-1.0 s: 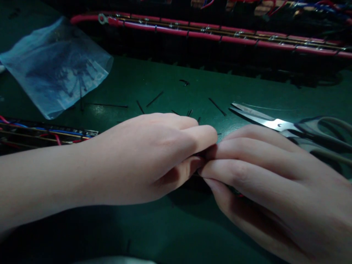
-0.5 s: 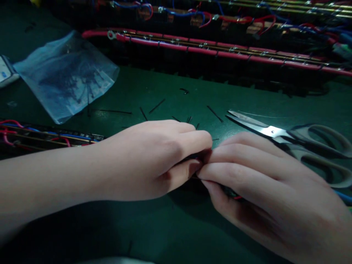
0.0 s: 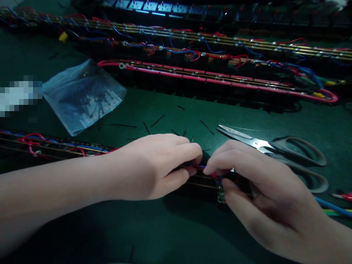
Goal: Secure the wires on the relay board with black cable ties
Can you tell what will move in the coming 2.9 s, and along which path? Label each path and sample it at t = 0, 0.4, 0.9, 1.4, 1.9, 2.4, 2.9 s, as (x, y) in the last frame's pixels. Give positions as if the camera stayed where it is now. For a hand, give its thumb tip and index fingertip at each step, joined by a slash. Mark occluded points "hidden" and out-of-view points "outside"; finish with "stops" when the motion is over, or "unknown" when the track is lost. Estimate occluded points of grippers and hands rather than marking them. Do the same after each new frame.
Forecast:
left hand: (189, 167)/(192, 172) (195, 169)/(197, 168) (196, 180)/(197, 178) (195, 177)/(194, 182) (190, 174)/(194, 179) (190, 168)/(190, 178) (192, 170)/(189, 178)
right hand: (227, 174)/(209, 177) (240, 161)/(224, 161) (231, 176)/(214, 173) (218, 177)/(209, 180) (217, 184)/(214, 196) (208, 176)/(204, 179) (206, 174)/(202, 179)

